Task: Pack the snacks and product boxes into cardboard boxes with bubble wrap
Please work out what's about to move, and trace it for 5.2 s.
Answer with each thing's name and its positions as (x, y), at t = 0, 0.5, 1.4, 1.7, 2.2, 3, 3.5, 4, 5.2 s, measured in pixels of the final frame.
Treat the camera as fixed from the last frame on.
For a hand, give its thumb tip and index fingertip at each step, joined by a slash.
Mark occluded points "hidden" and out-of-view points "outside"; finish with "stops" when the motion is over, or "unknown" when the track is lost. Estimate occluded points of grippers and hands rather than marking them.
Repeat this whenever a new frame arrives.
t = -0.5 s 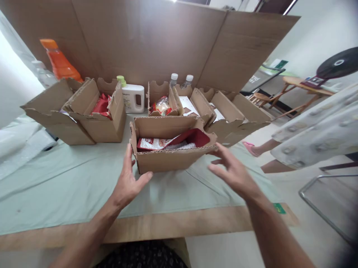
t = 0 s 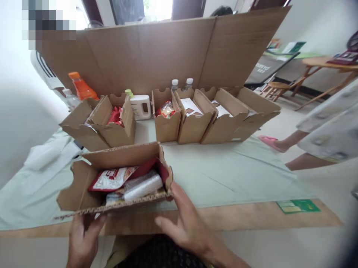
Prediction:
bubble wrap piece: (143, 187) (154, 164) (164, 159) (168, 153) (157, 152) (136, 131) (137, 123) (139, 118) hidden
cardboard box with maroon snack pouches: (120, 182) (137, 160) (151, 156) (154, 149) (151, 141) (140, 132) (142, 126) (140, 108) (140, 108)
cardboard box with red snack bags: (115, 123) (115, 123) (115, 123) (115, 123) (115, 123) (115, 123) (115, 123) (115, 123) (150, 194)
left hand: (105, 206)/(102, 201) (119, 186)/(111, 178) (128, 164)/(123, 151) (132, 152)/(120, 140) (137, 148)/(135, 137) (134, 151)/(133, 140) (135, 147)/(134, 142) (139, 142)/(137, 135) (108, 217)/(92, 192)
right hand: (159, 214)/(161, 174) (168, 196)/(172, 175) (175, 172)/(175, 157) (175, 165)/(177, 153) (169, 176)/(173, 157) (155, 169)/(154, 151) (167, 128)/(168, 115) (169, 130)/(167, 122) unknown

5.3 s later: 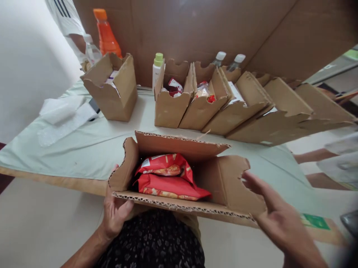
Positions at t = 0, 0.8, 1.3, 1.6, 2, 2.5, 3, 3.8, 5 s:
cardboard box with red snack bags: (182, 181) (197, 130) stops
bubble wrap strip: (66, 126) (66, 126) (77, 117) (83, 131) (133, 208) (178, 230) (179, 179) (180, 175) (147, 183)
left hand: (134, 195)/(123, 170) (135, 151)/(137, 143) (83, 125)/(83, 120) (76, 129)/(79, 132) (145, 186)/(135, 190) (141, 243)/(143, 224) (139, 158)/(141, 145) (156, 183)/(158, 166) (132, 219)/(149, 192)
right hand: (235, 202)/(233, 175) (207, 170)/(206, 164) (205, 173)/(202, 169) (205, 172)/(202, 167) (148, 215)/(165, 167) (216, 201)/(209, 192) (219, 172)/(219, 163) (238, 184)/(235, 175) (164, 206)/(158, 203)

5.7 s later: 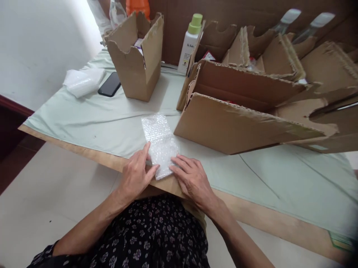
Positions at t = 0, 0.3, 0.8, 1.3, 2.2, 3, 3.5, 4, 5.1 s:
cardboard box with red snack bags: (243, 112) (243, 112) (243, 112) (243, 112) (243, 112) (258, 109) (259, 101) (261, 108) (297, 158)
bubble wrap strip: (160, 146) (162, 154) (161, 158) (161, 161) (181, 177) (260, 120) (266, 119) (274, 118) (317, 158)
left hand: (155, 164)/(151, 143) (156, 176)/(159, 167) (155, 177)/(158, 169) (155, 171)/(157, 161) (177, 182)/(182, 174) (208, 120)/(225, 113) (209, 117)/(225, 110) (201, 120)/(217, 78) (203, 178)/(193, 136)
right hand: (178, 172)/(168, 169) (173, 170)/(167, 168) (171, 174)/(164, 169) (170, 171)/(164, 163) (190, 194)/(194, 162) (278, 113)/(280, 115) unknown

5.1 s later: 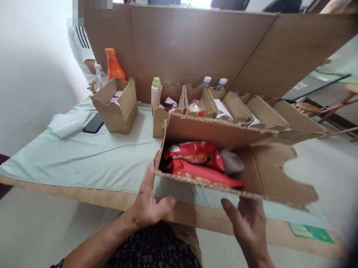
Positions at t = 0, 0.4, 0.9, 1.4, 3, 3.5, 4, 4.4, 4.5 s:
cardboard box with red snack bags: (218, 164) (192, 147) (146, 168) (130, 153) (132, 136) (127, 133) (142, 114) (141, 106) (141, 106)
bubble wrap strip: (231, 162) (208, 147) (165, 151) (140, 131) (137, 121) (132, 121) (143, 104) (143, 97) (143, 97)
left hand: (170, 191)/(159, 158) (155, 175)/(141, 149) (128, 211)/(108, 188) (136, 220)/(119, 197) (125, 164)/(121, 155) (120, 163)/(114, 160) (133, 134)/(131, 133) (118, 128)/(114, 120) (108, 120)/(102, 107)
right hand: (220, 191)/(229, 174) (199, 174)/(209, 156) (169, 177)/(172, 164) (154, 144)/(156, 129) (152, 154)/(150, 140) (148, 160)/(145, 141) (152, 153)/(150, 141) (151, 154)/(147, 148) (151, 154)/(146, 148)

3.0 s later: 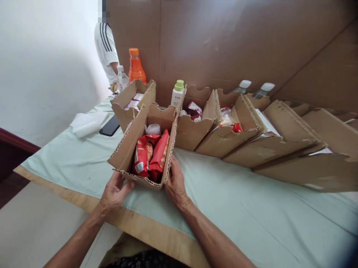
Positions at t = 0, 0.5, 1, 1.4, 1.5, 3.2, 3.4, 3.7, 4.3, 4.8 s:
cardboard box with red snack bags: (147, 150) (141, 147) (160, 125) (159, 117) stops
bubble wrap strip: (153, 130) (148, 129) (161, 110) (162, 103) stops
cardboard box with purple-white cartons: (133, 102) (133, 102) (133, 102) (133, 102) (133, 102) (214, 160) (210, 160) stops
curled bubble wrap strip: (87, 125) (87, 125) (87, 125) (87, 125) (87, 125) (87, 125) (87, 125) (81, 122) (192, 213) (193, 219)
left hand: (135, 181)/(131, 168) (130, 179)/(124, 172) (146, 145)/(145, 143) (131, 137)/(128, 128) (122, 128)/(117, 114) (148, 149)/(151, 140) (100, 139)/(94, 128) (83, 129)/(78, 126) (169, 206)/(178, 210) (198, 242)/(201, 200)
right hand: (166, 170)/(165, 154) (161, 177)/(160, 156) (166, 169)/(165, 155) (165, 170)/(160, 162) (164, 169)/(160, 162) (266, 179)/(251, 166) unknown

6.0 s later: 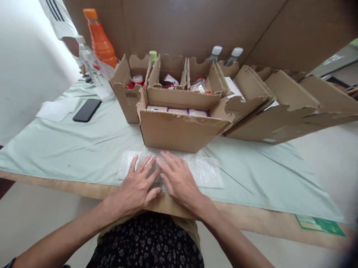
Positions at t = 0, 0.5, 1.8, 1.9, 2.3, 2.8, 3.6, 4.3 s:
curled bubble wrap strip: (173, 170) (170, 169) (168, 173) (167, 176) (168, 175) (166, 174) (177, 180) (149, 176)
left hand: (157, 185)/(161, 168) (156, 190)/(157, 168) (132, 165)/(131, 164) (132, 166)/(129, 160) (131, 164)/(124, 147) (130, 166)/(124, 149) (148, 176)/(149, 160) (141, 166)/(142, 154)
right hand: (166, 173)/(159, 159) (213, 180)/(212, 166) (207, 169)/(205, 169) (211, 171)/(209, 172) (211, 169)/(213, 159) (206, 175)/(208, 177) (216, 177)/(217, 163) (156, 159)/(156, 150)

